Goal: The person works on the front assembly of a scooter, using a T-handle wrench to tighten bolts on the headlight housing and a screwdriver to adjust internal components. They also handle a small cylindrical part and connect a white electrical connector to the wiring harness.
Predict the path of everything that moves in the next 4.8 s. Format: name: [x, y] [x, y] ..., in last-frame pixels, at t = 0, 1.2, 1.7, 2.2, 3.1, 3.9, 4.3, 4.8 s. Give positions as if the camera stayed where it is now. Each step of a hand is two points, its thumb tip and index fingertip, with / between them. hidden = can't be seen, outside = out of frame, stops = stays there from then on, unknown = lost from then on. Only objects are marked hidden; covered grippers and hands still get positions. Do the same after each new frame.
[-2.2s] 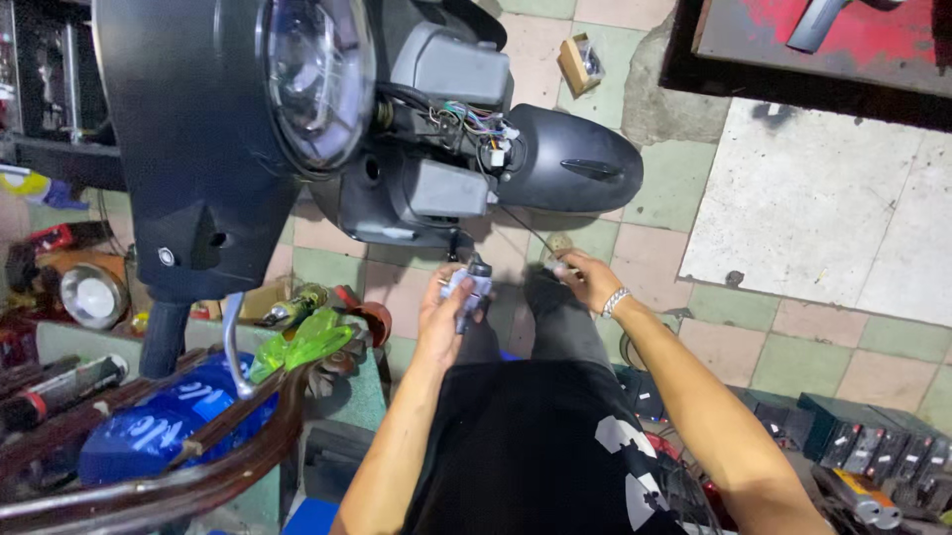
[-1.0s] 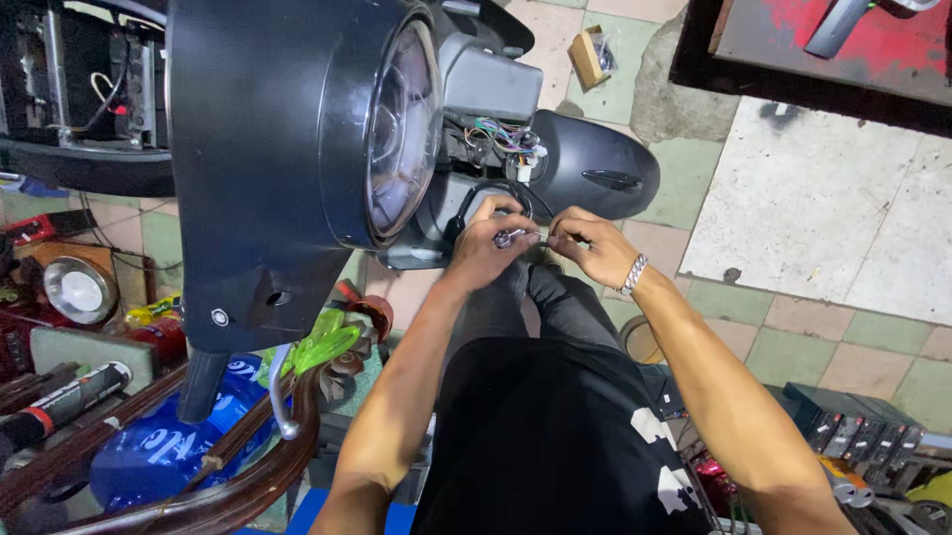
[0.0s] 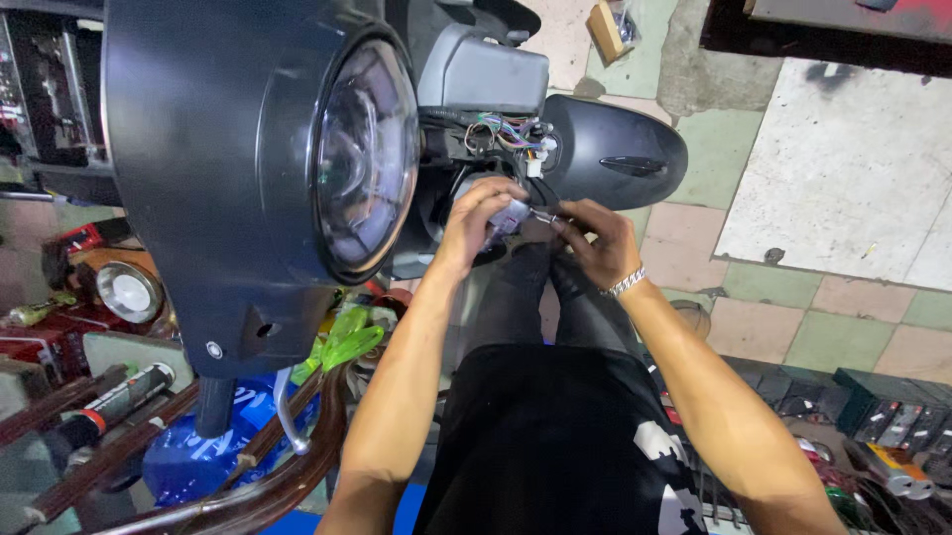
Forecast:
silver ignition lock cylinder: [506, 218] [525, 195] [528, 193] [528, 198] [535, 203] [526, 221] [520, 227] [521, 219]
thin black cable with metal end: [549, 198] [551, 204] [552, 201] [557, 200] [567, 197] [574, 195] [578, 199] [572, 203]
left hand: [507, 201]/[519, 197] [511, 192]/[517, 173] [521, 190]/[525, 171] [529, 200]/[532, 181] [523, 199]/[538, 176] [530, 203]/[535, 201] [544, 229]/[543, 222] [549, 233]/[550, 225]
right hand: [559, 226]/[557, 209] [539, 225]/[540, 218] [538, 215]/[537, 213] [543, 212]/[542, 207] [556, 224]/[553, 219] [561, 230]/[563, 218] [567, 236]/[571, 227] [565, 239]/[562, 236]

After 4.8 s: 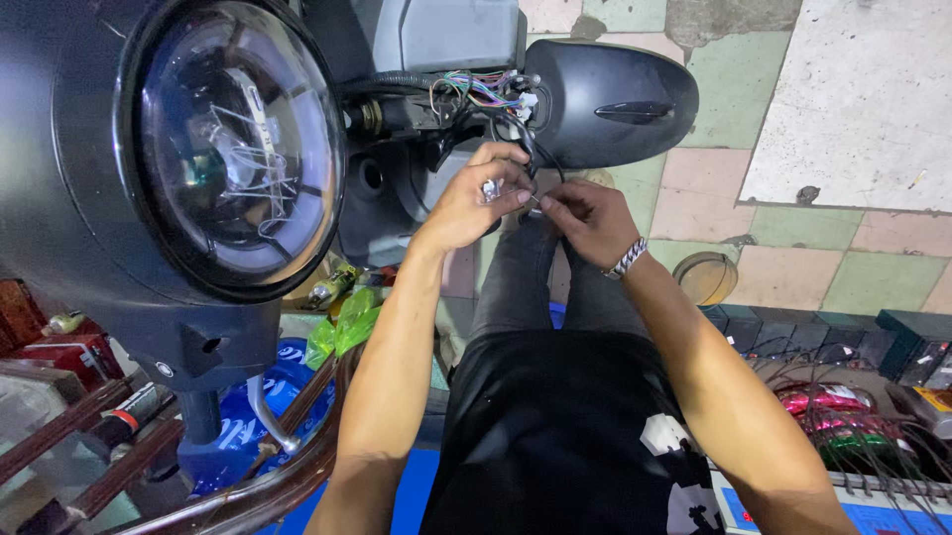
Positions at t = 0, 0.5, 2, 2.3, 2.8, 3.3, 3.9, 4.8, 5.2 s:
silver ignition lock cylinder: [494, 189] [524, 164] [528, 167] [527, 179] [521, 171] [524, 173] [522, 168] [485, 152] [491, 154]
left hand: [527, 200]/[527, 192] [533, 144]/[543, 147] [546, 174]/[552, 153] [528, 153]/[539, 142] [508, 141]/[524, 131] [529, 164]/[539, 137] [526, 160]/[542, 130] [478, 182]/[453, 169] [496, 231]/[493, 217]
right hand: [547, 204]/[546, 202] [541, 198]/[539, 200] [543, 183]/[541, 196] [544, 188]/[541, 192] [545, 195]/[548, 180] [544, 185]/[552, 178] [541, 172]/[552, 114] [501, 141]/[525, 119] [511, 125]/[530, 114]

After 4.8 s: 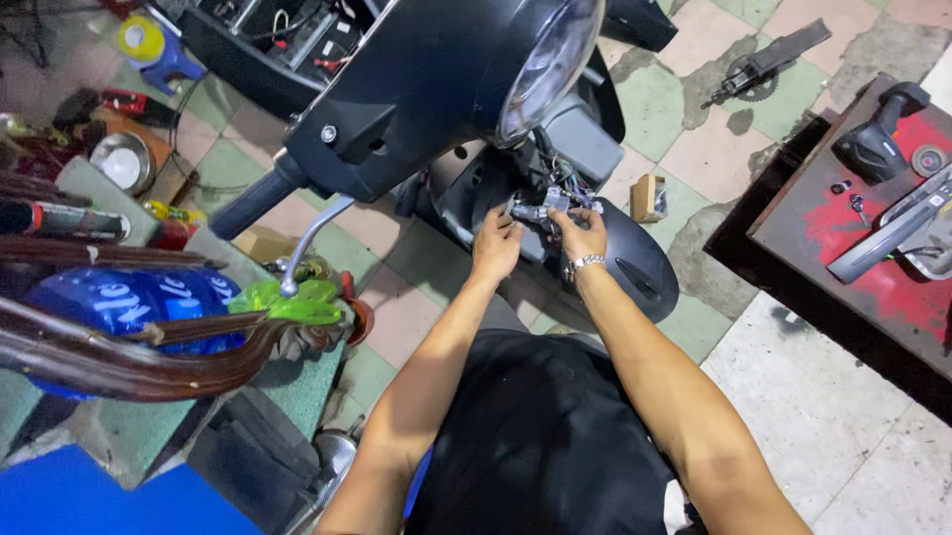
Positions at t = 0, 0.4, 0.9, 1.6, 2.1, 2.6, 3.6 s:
black and red cordless screwdriver: hidden hidden hidden hidden [408, 141] [410, 162] [401, 204]
left hand: [517, 226]/[505, 208] [510, 259]/[512, 252] [484, 268]/[489, 265] [457, 266]/[470, 275] [389, 224]/[394, 228] [434, 212]/[420, 199] [461, 206]/[466, 209]
right hand: [551, 212]/[569, 214] [562, 209]/[572, 215] [576, 221]/[580, 217] [479, 273]/[493, 270] [432, 237]/[438, 240] [400, 219]/[413, 218] [417, 268]/[433, 260]

